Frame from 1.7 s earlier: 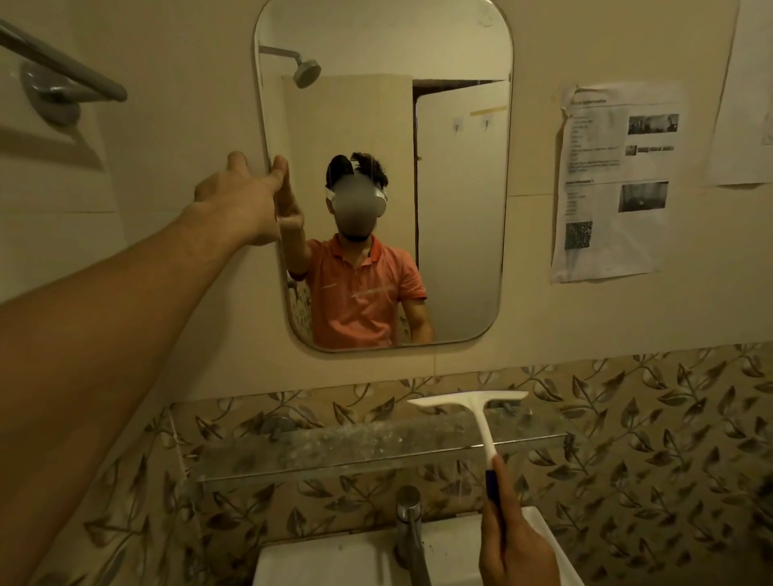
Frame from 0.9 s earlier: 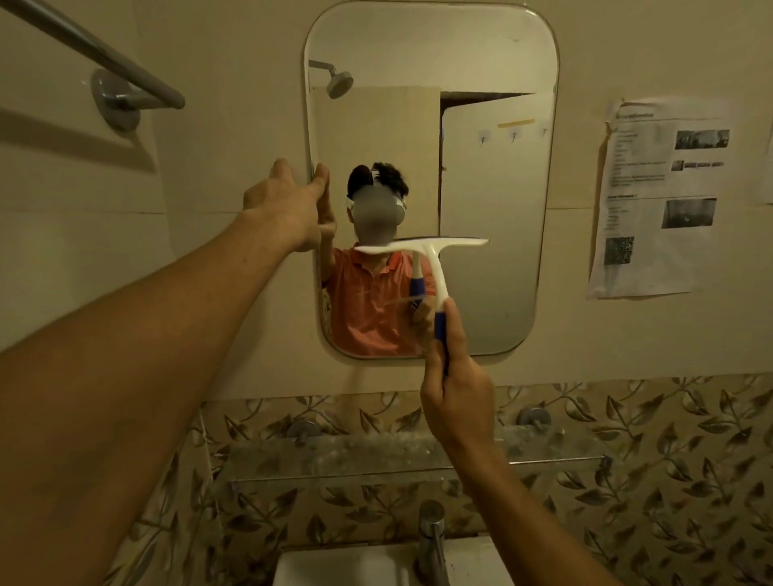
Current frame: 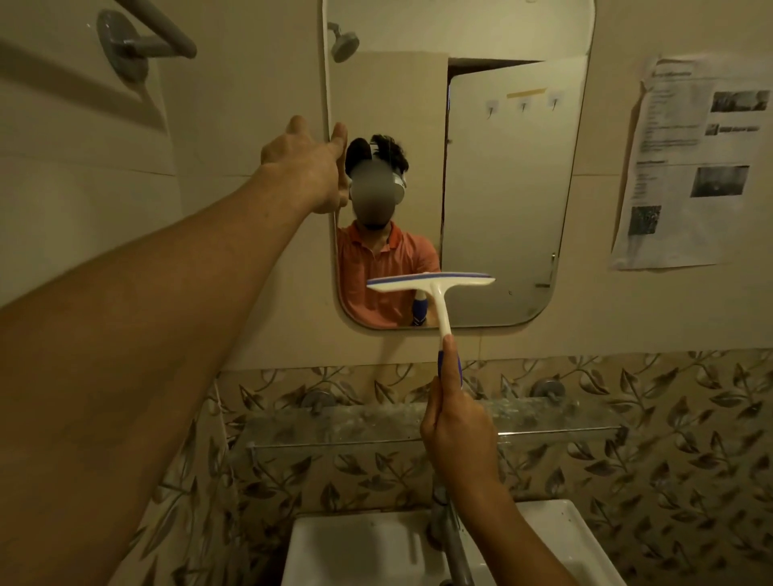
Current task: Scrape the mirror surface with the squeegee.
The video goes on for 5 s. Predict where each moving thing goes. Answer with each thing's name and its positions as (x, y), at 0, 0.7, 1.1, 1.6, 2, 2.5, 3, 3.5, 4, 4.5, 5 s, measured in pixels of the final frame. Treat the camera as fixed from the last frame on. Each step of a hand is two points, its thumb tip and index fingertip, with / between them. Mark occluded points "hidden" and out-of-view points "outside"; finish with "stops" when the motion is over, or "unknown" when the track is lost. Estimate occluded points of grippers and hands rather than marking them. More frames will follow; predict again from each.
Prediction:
white squeegee with blue handle: (443, 317) (450, 402) (438, 288) (402, 202) (402, 267) (414, 355) (452, 378) (451, 87) outside (410, 63) (408, 189)
left hand: (345, 198)/(339, 119) (342, 197)/(340, 121) (331, 192)/(337, 122) (321, 191)/(336, 123) (307, 183)/(334, 121) (305, 180)/(335, 124) (308, 183)/(338, 124) (297, 176)/(317, 110) (300, 180)/(310, 127) (298, 181)/(307, 132) (298, 175)/(311, 95)
right hand: (434, 387)/(458, 339) (441, 480)/(457, 414) (424, 362)/(452, 305) (395, 262)/(418, 211) (397, 336)/(418, 284) (405, 430)/(426, 375) (445, 447)/(465, 394) (442, 144)/(465, 83) (402, 7)/outside (385, 139)/(424, 63) (397, 261)/(426, 198)

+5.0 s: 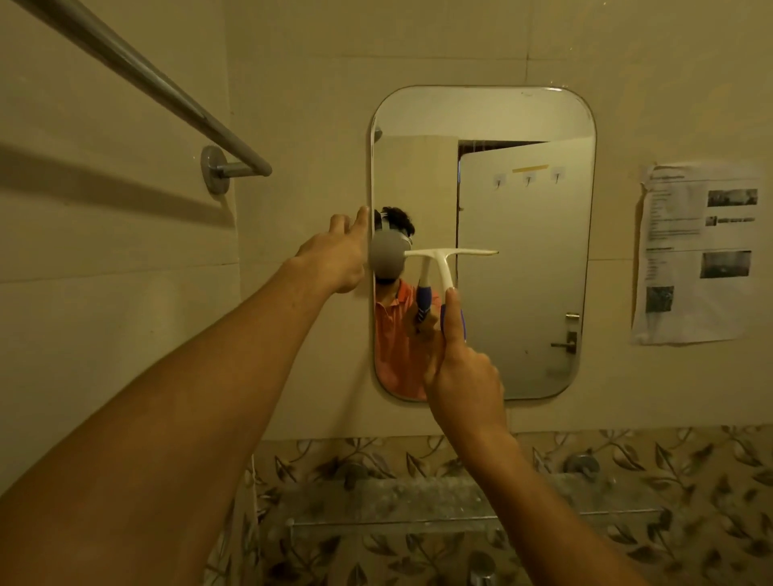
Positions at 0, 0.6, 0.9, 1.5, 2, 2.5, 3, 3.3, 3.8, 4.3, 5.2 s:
white squeegee with blue handle: (447, 282) (440, 376) (433, 412) (492, 287) (487, 103) (483, 154) (472, 289) (470, 354) (472, 438) (542, 211) (541, 181)
left hand: (346, 265)/(360, 201) (343, 270)/(364, 213) (342, 273)/(367, 217) (353, 265)/(363, 198) (357, 261)/(361, 202) (354, 269)/(375, 211) (378, 268)/(375, 208) (374, 270)/(377, 212) (379, 266)/(378, 212) (356, 270)/(378, 212) (365, 274)/(379, 216)
right hand: (436, 343)/(464, 291) (428, 445)/(456, 395) (425, 486)/(452, 439) (477, 346)/(494, 293) (478, 140)/(505, 88) (472, 201)/(499, 146) (462, 345)/(487, 296) (461, 415)/(487, 366) (460, 515)/(481, 448) (533, 252)/(557, 202) (529, 227)/(556, 174)

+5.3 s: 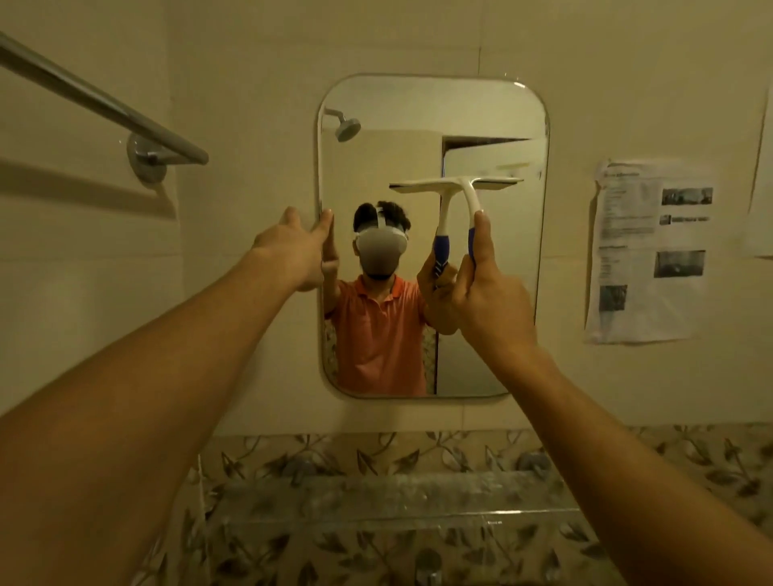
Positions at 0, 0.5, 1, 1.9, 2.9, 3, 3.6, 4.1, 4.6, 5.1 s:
white squeegee with blue handle: (475, 209) (466, 323) (466, 393) (541, 118) (530, 277) (528, 298) (521, 396) (517, 441) (522, 415) (495, 446)
left hand: (317, 269)/(327, 208) (331, 269)/(325, 211) (333, 273)/(325, 211) (325, 278)/(325, 211) (326, 281)/(325, 217) (328, 281)/(324, 217) (331, 280)/(324, 216) (321, 284)/(324, 216) (318, 285)/(325, 208) (326, 316)/(303, 236)
right hand: (463, 259)/(491, 208) (455, 379)/(483, 333) (457, 460)/(483, 410) (531, 161)/(563, 104) (512, 329)/(546, 283) (513, 353)/(546, 307) (507, 458)/(538, 413) (505, 509)/(533, 458) (513, 492)/(537, 437) (490, 530)/(505, 464)

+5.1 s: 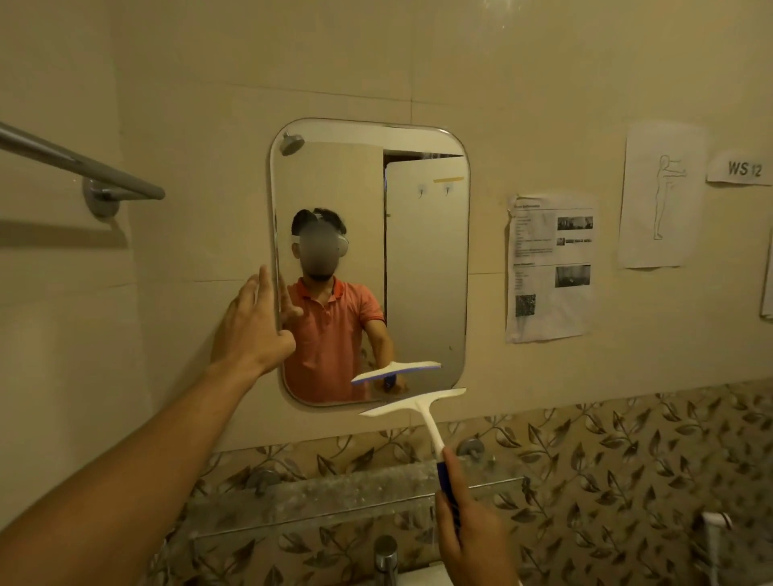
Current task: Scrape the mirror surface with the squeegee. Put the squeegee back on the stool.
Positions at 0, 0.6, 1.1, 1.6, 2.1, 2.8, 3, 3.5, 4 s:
white squeegee with blue handle: (435, 436) (414, 466) (416, 490) (451, 380) (518, 371) (647, 433) (664, 469) outside outside
left hand: (286, 336)/(261, 265) (303, 340)/(290, 279) (311, 332)/(300, 269) (355, 332)/(348, 281) (466, 355)/(460, 356) (637, 412)/(636, 435) (655, 451)/(655, 472) (665, 579)/outside outside
right hand: (433, 505)/(443, 450) (414, 534)/(427, 483) (424, 562)/(436, 508) (447, 435)/(466, 402) (517, 411)/(536, 391) (656, 469)/(668, 451) (678, 505)/(688, 491) outside outside

